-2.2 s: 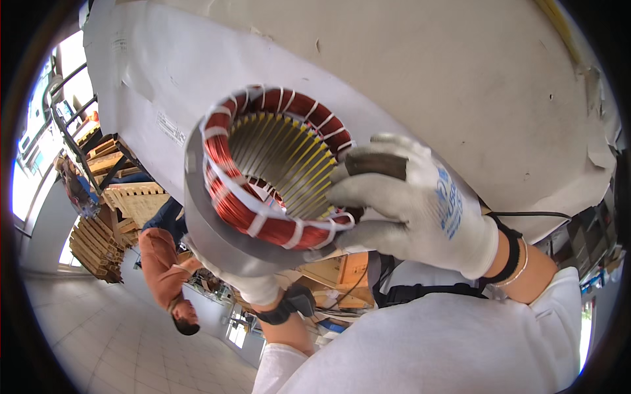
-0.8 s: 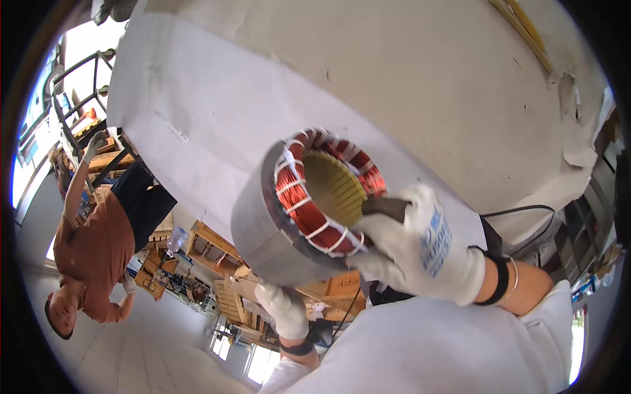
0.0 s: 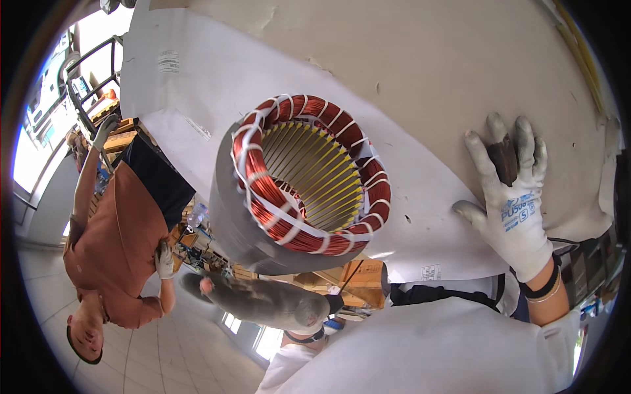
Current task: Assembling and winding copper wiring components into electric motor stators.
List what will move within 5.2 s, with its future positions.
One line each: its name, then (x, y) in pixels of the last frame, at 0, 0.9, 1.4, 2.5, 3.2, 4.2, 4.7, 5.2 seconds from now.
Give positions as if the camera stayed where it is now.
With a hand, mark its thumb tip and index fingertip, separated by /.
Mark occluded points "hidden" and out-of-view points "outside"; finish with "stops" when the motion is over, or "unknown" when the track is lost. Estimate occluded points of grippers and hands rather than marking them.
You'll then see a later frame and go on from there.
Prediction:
copper-wound motor stator: (299, 185) (299, 185) (286, 131) (396, 76) (394, 154) (374, 111) stops
yellow scissors and lacing needle: (584, 64) (584, 64) (584, 64) (584, 64) (584, 64) (584, 64) (579, 96) hidden
left hand: (301, 312)/(199, 284) (214, 256)/(185, 234) (317, 209)/(268, 157) (275, 121)/(253, 65) unknown
right hand: (473, 209)/(473, 136) (464, 226)/(476, 169) (459, 206)/(473, 145) outside unknown

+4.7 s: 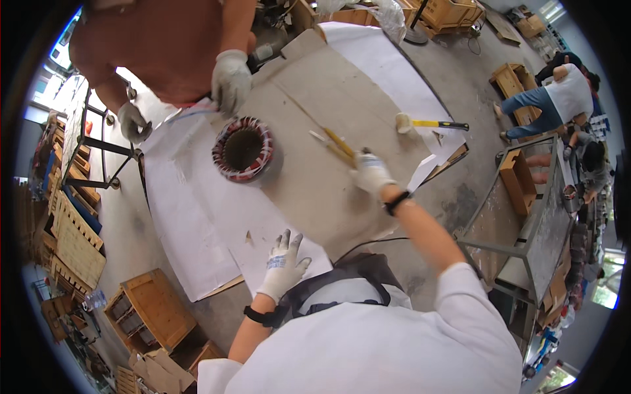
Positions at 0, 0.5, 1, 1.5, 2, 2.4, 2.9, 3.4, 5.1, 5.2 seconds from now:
yellow-handled mallet: (428, 124) (428, 124) (414, 122) (379, 117) (382, 129) (412, 123) (428, 115) (445, 157) (467, 297) (464, 298)
yellow scissors and lacing needle: (338, 147) (376, 125) (379, 117) (383, 110) (401, 129) (429, 126) (442, 126) hidden hidden hidden
torn brown paper sheet: (330, 148) (330, 148) (330, 148) (330, 148) (313, 155) (312, 148) (300, 137) (280, 109) stops
white paper sheet: (246, 217) (246, 217) (246, 217) (244, 237) (282, 265) (282, 265) (282, 265) (282, 265) hidden hidden
left hand: (307, 260)/(297, 237) (336, 226)/(304, 211) (330, 231)/(303, 215) (252, 281)/(251, 282) (341, 253)/(344, 251) (340, 250)/(342, 247) (302, 249)/(281, 249) (304, 257)/(273, 246) (591, 303)/(588, 298) (594, 297)/(590, 293)
right hand: (353, 167)/(355, 157) (375, 149)/(374, 140) (427, 127)/(427, 120) (383, 128)/(389, 122) (400, 139)/(402, 130) (421, 143)/(420, 145) (431, 141)/(433, 139) (444, 190)/(444, 184) (456, 302)/(452, 306) (455, 302)/(451, 306)

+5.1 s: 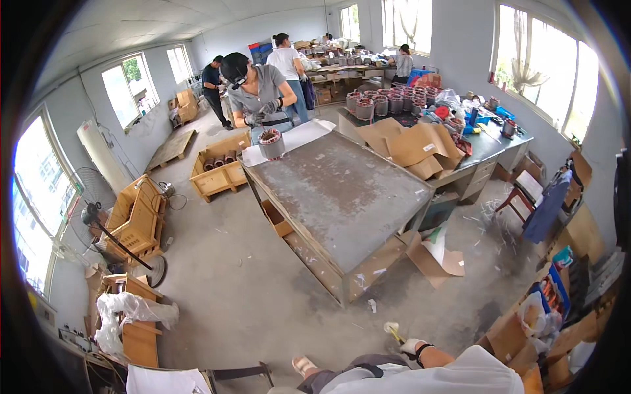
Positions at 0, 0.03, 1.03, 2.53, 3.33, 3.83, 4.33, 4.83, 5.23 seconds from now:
yellow-handled mallet: (397, 336) (398, 338) (286, 278) (213, 260) (221, 253) (207, 245) (193, 219) (198, 208) (196, 200)
left hand: outside outside (132, 192)/(134, 183) (165, 246)/(167, 247) (172, 283)/(169, 281) (161, 274)/(164, 278) (157, 260)/(159, 262) (151, 265)/(153, 267) (158, 227)/(159, 230)
right hand: (398, 353)/(404, 355) (398, 353)/(404, 354) (289, 288)/(296, 287) (201, 275)/(206, 281) (218, 264)/(226, 269) (204, 250)/(212, 254) (191, 224)/(194, 226) (197, 210)/(203, 211) (196, 200)/(201, 201)

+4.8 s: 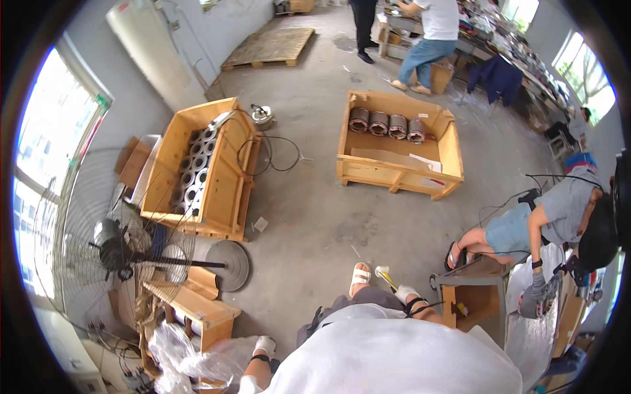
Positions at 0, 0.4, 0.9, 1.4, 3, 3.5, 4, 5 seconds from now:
yellow-handled mallet: (388, 281) (382, 253) (317, 166) (297, 83) (342, 33) (330, 16) (331, 1) (363, 7)
left hand: (272, 343)/(273, 343) (296, 292)/(296, 293) (253, 240)/(255, 243) (252, 135)/(258, 137) (280, 46)/(280, 48) (297, 16)/(298, 17) (311, 7)/(311, 9) outside
right hand: (392, 293)/(397, 293) (389, 264)/(393, 263) (325, 180)/(331, 182) (295, 91)/(299, 95) (339, 33)/(341, 37) (330, 16)/(332, 19) (331, 2)/(332, 3) (360, 5)/(360, 7)

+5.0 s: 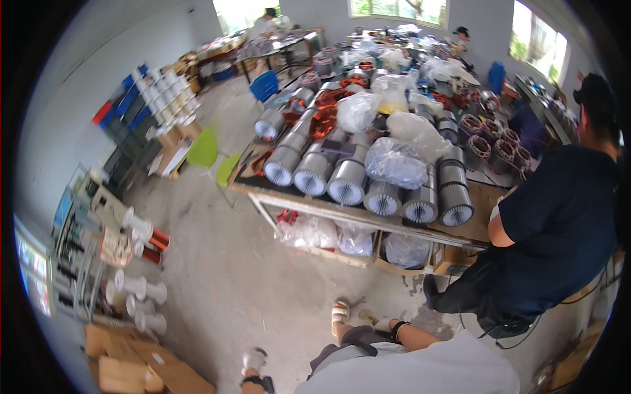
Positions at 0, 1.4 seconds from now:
yellow-handled mallet: (375, 321) (162, 128)
left hand: (261, 357)/(266, 357) (158, 269)/(162, 268)
right hand: (372, 330)/(375, 329) (163, 136)/(164, 140)

